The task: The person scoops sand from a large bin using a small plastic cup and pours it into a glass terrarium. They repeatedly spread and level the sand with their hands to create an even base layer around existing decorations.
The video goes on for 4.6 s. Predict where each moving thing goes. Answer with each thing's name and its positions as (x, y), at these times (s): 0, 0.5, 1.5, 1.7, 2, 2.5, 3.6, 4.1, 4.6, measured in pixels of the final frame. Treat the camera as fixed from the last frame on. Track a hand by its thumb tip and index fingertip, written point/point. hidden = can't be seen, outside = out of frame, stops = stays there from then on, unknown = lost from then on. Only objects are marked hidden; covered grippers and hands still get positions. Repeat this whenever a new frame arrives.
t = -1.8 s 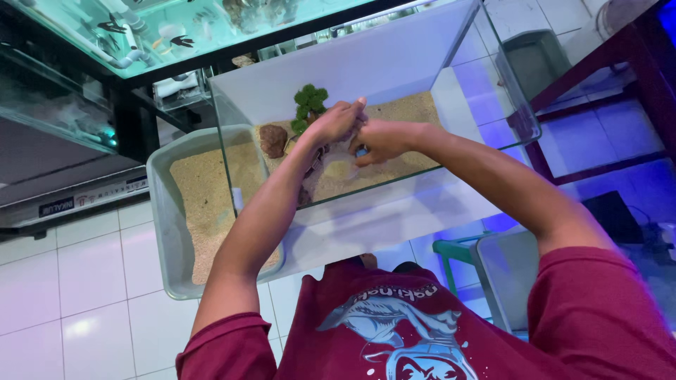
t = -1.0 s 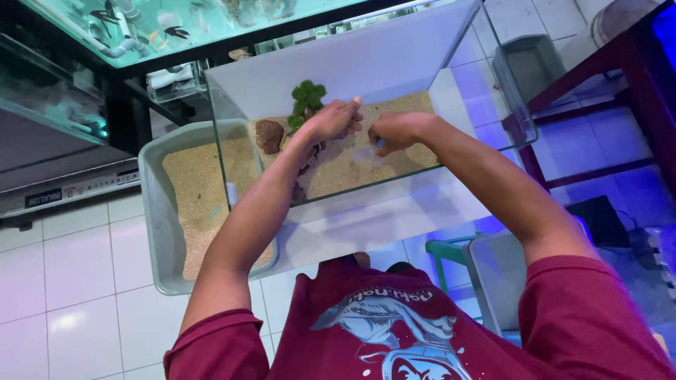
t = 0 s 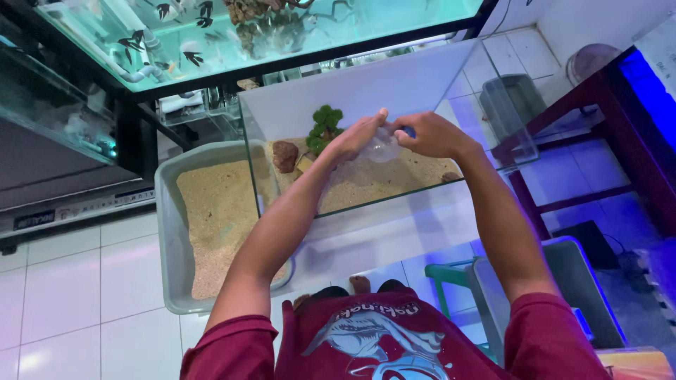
clear plastic bottle scoop with blue cap: (384, 146) (320, 162) (249, 203) (249, 178) (262, 202) (253, 267) (190, 249) (199, 205) (305, 149)
left hand: (390, 108)/(397, 133) (317, 118)/(335, 164) (192, 254)/(207, 250) (202, 260)/(213, 254) (198, 258)/(210, 254) (187, 256)/(203, 251) (130, 224)/(176, 210) (158, 177)/(199, 169) (266, 110)/(303, 113)
right hand: (396, 135)/(393, 136) (327, 151)/(326, 152) (259, 213)/(251, 199) (258, 179)/(253, 174) (271, 205)/(268, 199) (254, 270)/(254, 260) (204, 244)/(210, 250) (212, 199)/(215, 205) (324, 144)/(317, 150)

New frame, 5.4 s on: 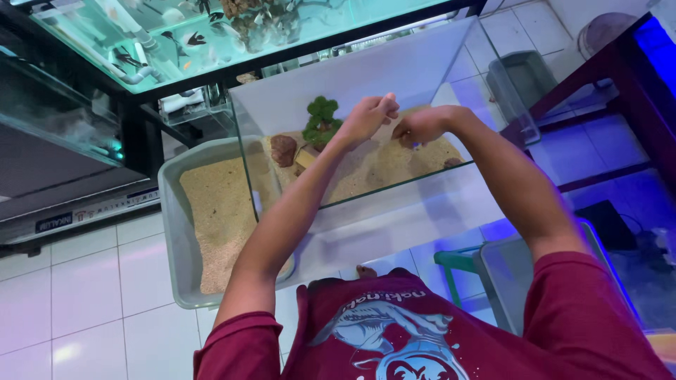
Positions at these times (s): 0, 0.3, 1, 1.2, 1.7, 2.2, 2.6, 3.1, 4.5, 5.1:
clear plastic bottle scoop with blue cap: (395, 146) (391, 147) (394, 142) (395, 143) (395, 142) (396, 144) (395, 137) (397, 127) (416, 111) (421, 109)
left hand: (392, 93)/(398, 110) (374, 98)/(382, 113) (387, 106)/(387, 127) (388, 107)/(386, 128) (389, 109)/(388, 129) (390, 107)/(388, 129) (389, 107)/(389, 128) (386, 105)/(387, 126) (376, 92)/(379, 105) (377, 94)/(380, 107)
right hand: (403, 141)/(401, 146) (400, 141)/(408, 146) (404, 135)/(408, 140) (404, 135)/(406, 139) (405, 137)/(408, 141) (406, 138)/(410, 143) (405, 130)/(412, 137) (408, 122)/(416, 130) (425, 108)/(436, 119) (433, 105)/(440, 112)

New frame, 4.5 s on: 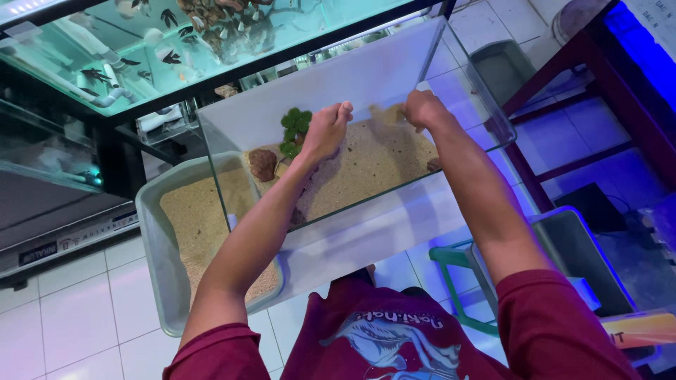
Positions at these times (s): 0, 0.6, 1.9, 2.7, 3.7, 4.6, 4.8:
clear plastic bottle scoop with blue cap: (394, 115) (400, 112) (351, 139) (352, 192) stops
left hand: (349, 102)/(354, 114) (350, 104)/(355, 116) (350, 129)/(360, 107) (354, 187)/(359, 184) (352, 183)/(356, 181) (350, 181)/(355, 177) (350, 183)/(351, 184)
right hand: (403, 112)/(415, 121) (411, 108)/(419, 114) (354, 129)/(347, 113) (365, 139)/(354, 123) (348, 142)/(335, 126) (363, 161)/(337, 139) (361, 160)/(338, 137)

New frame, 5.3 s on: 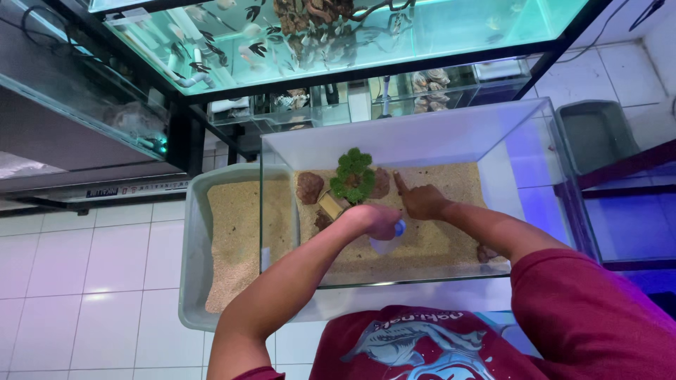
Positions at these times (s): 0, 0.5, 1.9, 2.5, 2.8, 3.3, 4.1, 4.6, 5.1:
clear plastic bottle scoop with blue cap: (387, 237) (387, 237) (386, 239) (387, 236) (386, 237) (386, 236) (412, 185) (418, 212) (407, 217)
left hand: (388, 235)/(388, 234) (390, 235)/(391, 231) (386, 234)/(388, 232) (390, 232)/(393, 226) (390, 231)/(395, 224) (392, 231)/(394, 223) (398, 181)/(415, 170) (413, 197)/(427, 194) (401, 203)/(417, 197)
right hand: (409, 205)/(396, 177) (412, 203)/(403, 174) (411, 210)/(393, 183) (421, 201)/(406, 175) (423, 208)/(402, 186) (418, 208)/(402, 179) (443, 185)/(415, 174) (414, 221)/(428, 207) (419, 221)/(417, 200)

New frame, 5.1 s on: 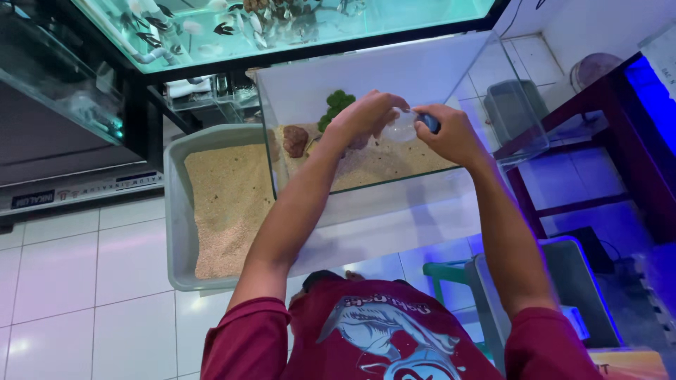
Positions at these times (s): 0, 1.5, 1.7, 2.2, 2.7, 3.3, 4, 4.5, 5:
clear plastic bottle scoop with blue cap: (405, 126) (254, 218) (234, 257) (238, 236) (241, 234) (225, 185) (363, 115) (430, 108) (469, 103)
left hand: (397, 117)/(409, 111) (185, 253)/(188, 235) (183, 253)/(187, 235) (188, 251)/(189, 235) (181, 237)/(193, 224) (204, 161)/(221, 148) (348, 94)/(360, 86) (399, 96)/(417, 89) (418, 83)/(430, 104)
right hand: (416, 125)/(411, 110) (262, 229)/(258, 212) (235, 262)/(234, 250) (248, 239)/(249, 233) (256, 233)/(251, 229) (249, 173)/(233, 171) (393, 105)/(382, 116) (447, 109)/(446, 98) (473, 122)/(479, 109)

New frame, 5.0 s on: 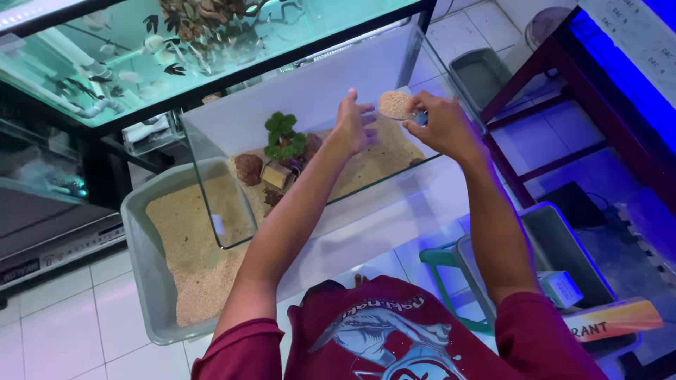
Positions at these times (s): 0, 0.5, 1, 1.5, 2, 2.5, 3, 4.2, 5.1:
clear plastic bottle scoop with blue cap: (398, 106) (403, 110) (385, 93) (369, 106) (384, 97) (399, 92) (405, 89) (413, 114) (408, 103)
left hand: (352, 90)/(373, 106) (345, 98)/(360, 110) (320, 91)/(342, 91) (324, 90)/(345, 89) (333, 93)/(353, 93) (319, 89)/(345, 86) (326, 90)/(351, 89) (332, 87)/(357, 89) (332, 86)/(357, 88)
right hand: (406, 124)/(410, 110) (410, 124)/(413, 114) (396, 108)/(400, 99) (382, 119)/(383, 108) (392, 113)/(398, 103) (403, 112)/(409, 100) (409, 103)/(415, 96) (411, 126)/(424, 115) (402, 116)/(421, 107)

